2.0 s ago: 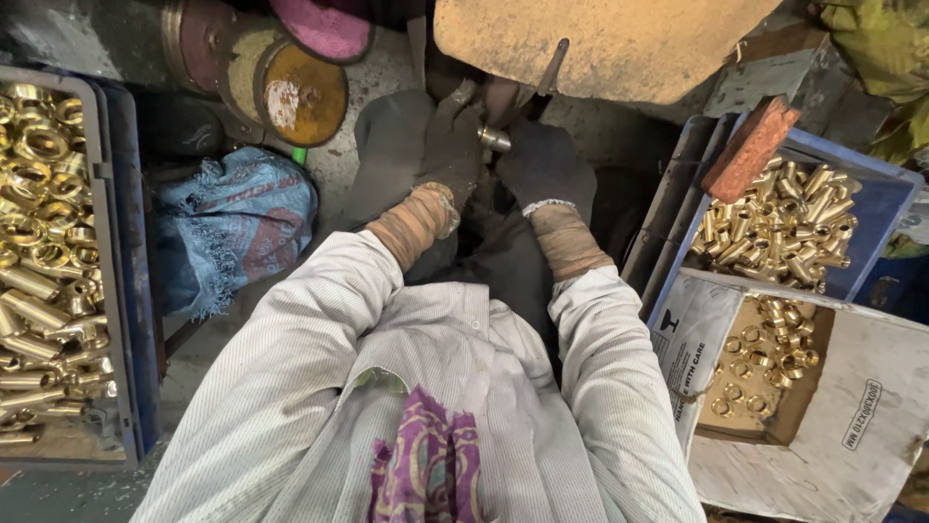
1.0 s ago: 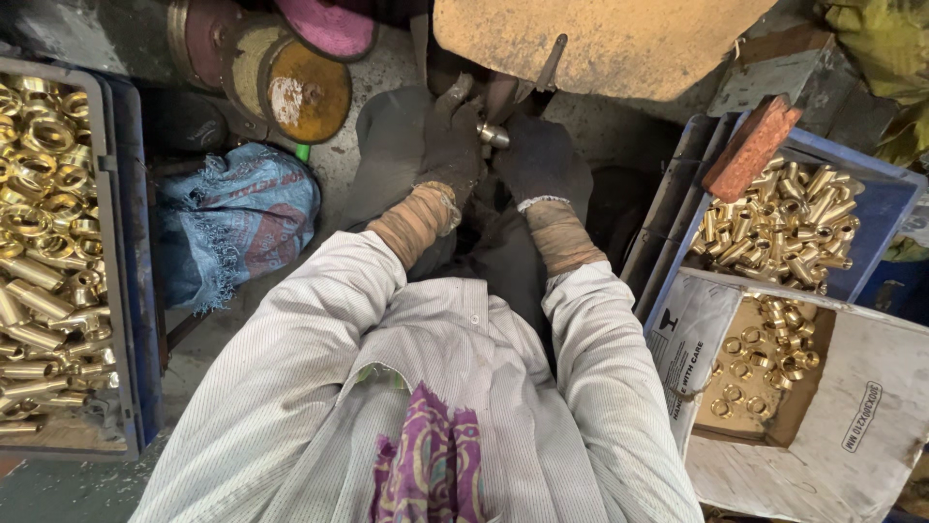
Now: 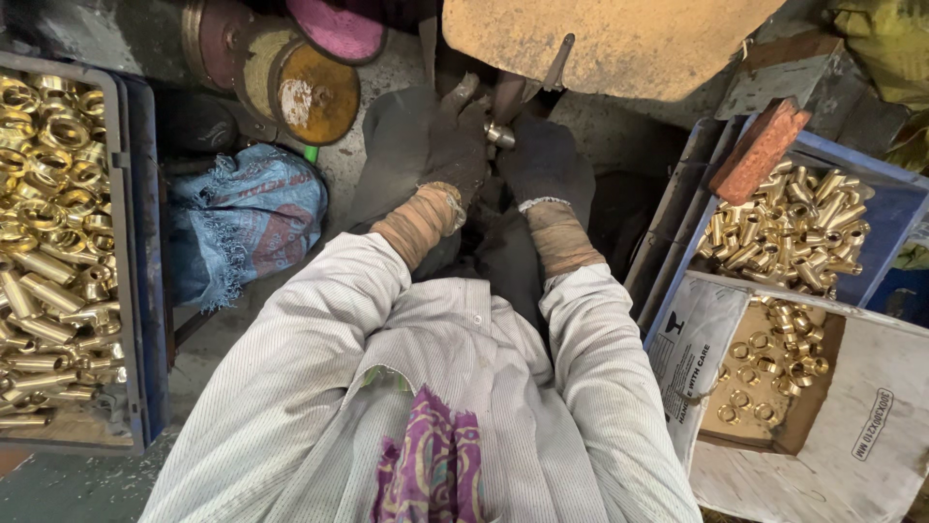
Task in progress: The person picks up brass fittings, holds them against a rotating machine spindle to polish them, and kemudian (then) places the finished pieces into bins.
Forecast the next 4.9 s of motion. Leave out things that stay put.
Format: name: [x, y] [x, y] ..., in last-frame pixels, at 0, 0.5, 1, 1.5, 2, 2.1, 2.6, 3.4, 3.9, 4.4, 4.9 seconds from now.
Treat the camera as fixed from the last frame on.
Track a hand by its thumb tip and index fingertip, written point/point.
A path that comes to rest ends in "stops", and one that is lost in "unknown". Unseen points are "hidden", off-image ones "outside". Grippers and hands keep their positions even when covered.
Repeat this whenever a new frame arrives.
steel mandrel rod: [505, 138] [505, 137] [504, 139] [505, 138] [504, 138] [503, 142] [505, 262] [485, 281] [430, 267] [515, 280] [899, 369]
brass ring fitting: [493, 132] [493, 133] [494, 135] [495, 134] [492, 133] [491, 136] [504, 223] [491, 223] hidden hidden hidden
left hand: [476, 105]/[476, 81] [475, 102]/[477, 83] [477, 104]/[481, 84] [479, 104]/[482, 86] [476, 106]/[482, 87] [478, 103]/[485, 88] [500, 200]/[525, 183] [471, 203]/[501, 204] [174, 145]/[145, 138] outside [344, 219]/[353, 205]
right hand: [505, 150]/[514, 131] [502, 145]/[512, 133] [499, 149]/[509, 129] [500, 148]/[515, 132] [502, 151]/[513, 132] [499, 150]/[508, 134] [483, 278]/[482, 252] [464, 294]/[457, 266] [423, 299]/[410, 273] [499, 299]/[483, 263] [851, 346]/[866, 344]

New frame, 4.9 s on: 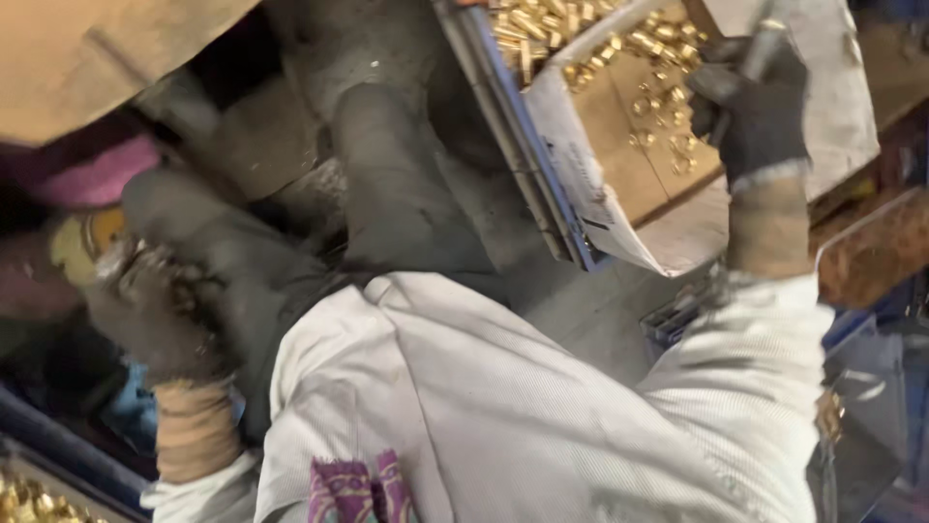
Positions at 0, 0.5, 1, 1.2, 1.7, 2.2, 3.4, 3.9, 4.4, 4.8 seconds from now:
steel mandrel rod: [755, 61] [693, 144] [755, 119] [797, 133] [390, 169] [375, 196] [384, 238] [381, 233] [372, 227] [379, 224]
red polishing compound bar: [470, 3] [470, 3] [470, 3] [470, 3] [470, 3] [470, 3] outside [344, 131] [340, 113] outside
brass ring fitting: hidden hidden hidden [700, 155] [380, 214] [352, 182] [364, 222] [364, 220] [354, 211] [360, 208]
left hand: [147, 264]/[149, 245] [209, 186]/[200, 165] [221, 165]/[241, 153] [342, 208]/[366, 194] [360, 198]/[399, 201] [340, 207]/[346, 163] [345, 228]/[382, 194] [351, 224]/[380, 194] [342, 209]/[370, 186] [345, 210]/[375, 183]
right hand: [703, 69]/[716, 58] [690, 163]/[695, 142] [721, 139]/[747, 117] [766, 152]/[776, 108] [393, 214]/[361, 160] [363, 217]/[359, 176] outside [329, 159]/[324, 86] [310, 143]/[314, 80] outside

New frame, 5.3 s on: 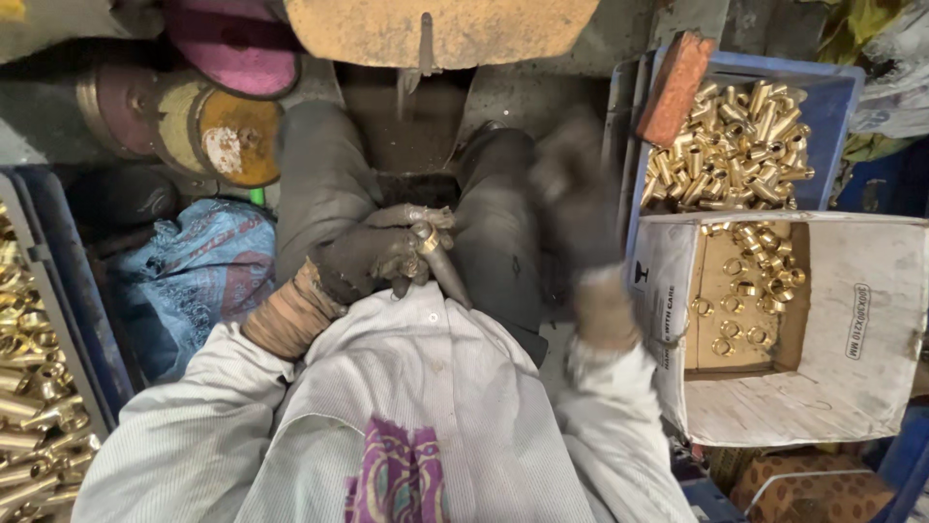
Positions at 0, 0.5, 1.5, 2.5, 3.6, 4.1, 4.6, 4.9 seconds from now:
steel mandrel rod: [441, 266] [463, 236] [397, 144] stops
brass ring fitting: [428, 243] [447, 222] [383, 142] stops
left hand: [416, 237]/[449, 221] [351, 204]/[391, 169] [353, 116]/[357, 97] stops
right hand: [544, 176]/[557, 146] [449, 261]/[451, 225] [407, 148]/[412, 137] [400, 148]/[397, 133] [400, 142]/[402, 130] [405, 153]/[411, 140] [401, 142]/[406, 137] [403, 143]/[406, 135]

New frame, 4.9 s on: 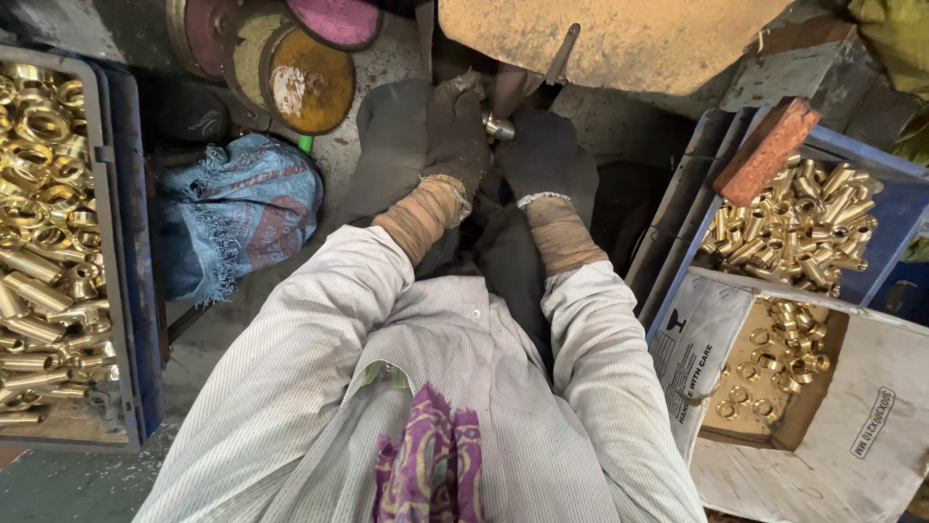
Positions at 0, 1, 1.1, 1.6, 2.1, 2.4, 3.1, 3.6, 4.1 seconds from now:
steel mandrel rod: [504, 131] [503, 129] [502, 130] [501, 133] [477, 273] [493, 283] [396, 269] [226, 276] [254, 246]
brass ring fitting: [492, 126] [492, 126] [490, 125] [491, 126] [467, 236] [485, 242] [378, 244] [196, 268] hidden
left hand: [474, 92]/[480, 79] [472, 92]/[480, 80] [473, 90]/[480, 78] [474, 95]/[480, 86] [453, 205]/[484, 222] [460, 191]/[480, 229] [366, 239]/[382, 204] [187, 285]/[212, 224] outside
right hand: [508, 132]/[512, 125] [505, 130]/[513, 128] [505, 129]/[511, 128] [500, 137]/[510, 125] [467, 298]/[446, 268] [483, 308]/[449, 278] [393, 311]/[384, 287] [233, 322]/[235, 286] [265, 289]/[272, 263]

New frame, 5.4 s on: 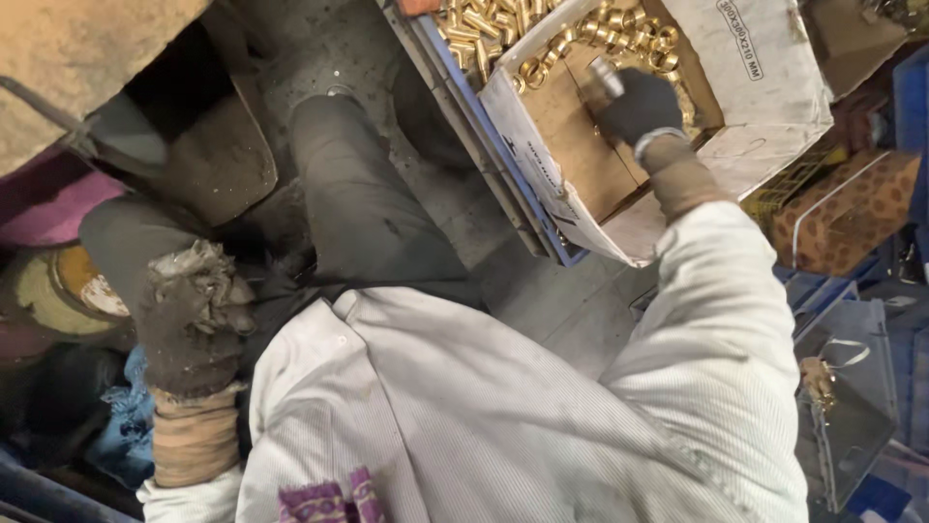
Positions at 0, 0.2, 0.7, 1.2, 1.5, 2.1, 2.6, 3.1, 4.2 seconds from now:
steel mandrel rod: [610, 81] [593, 126] [631, 114] [328, 199] [282, 265] [311, 275] [312, 272] [286, 281] [291, 267]
red polishing compound bar: [418, 6] [418, 6] [418, 6] [418, 6] [418, 6] outside [332, 154] [230, 182] outside
brass ring fitting: hidden hidden hidden [266, 262] [259, 264] [282, 263] [291, 265] [265, 275] [265, 256]
left hand: [165, 293]/[202, 276] [180, 296]/[210, 270] [324, 265]/[308, 211] [275, 286]/[263, 228] [254, 281]/[247, 228] [269, 248]/[284, 241] [281, 273]/[300, 241] [252, 281]/[269, 246] [247, 235]/[262, 246]
right hand: [589, 100]/[608, 95] [598, 141]/[604, 120] [575, 137]/[588, 101] [313, 254]/[302, 214] [269, 285]/[252, 258] outside [301, 138]/[275, 134] [191, 171]/[177, 189] [368, 2]/outside

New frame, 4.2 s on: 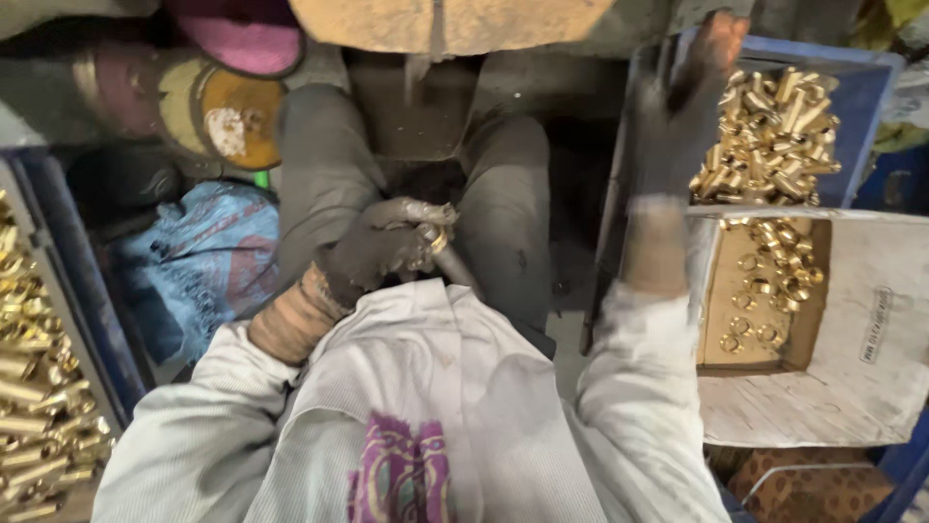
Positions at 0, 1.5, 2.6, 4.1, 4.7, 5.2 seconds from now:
steel mandrel rod: [451, 264] [414, 119] [411, 120] stops
red polishing compound bar: [717, 51] [656, 59] stops
brass ring fitting: [437, 243] [400, 117] stops
left hand: [435, 217]/[440, 233] [372, 88]/[371, 70] [368, 94]/[363, 71] stops
right hand: [640, 86]/[665, 75] [421, 120]/[423, 110] [414, 122]/[415, 108] stops

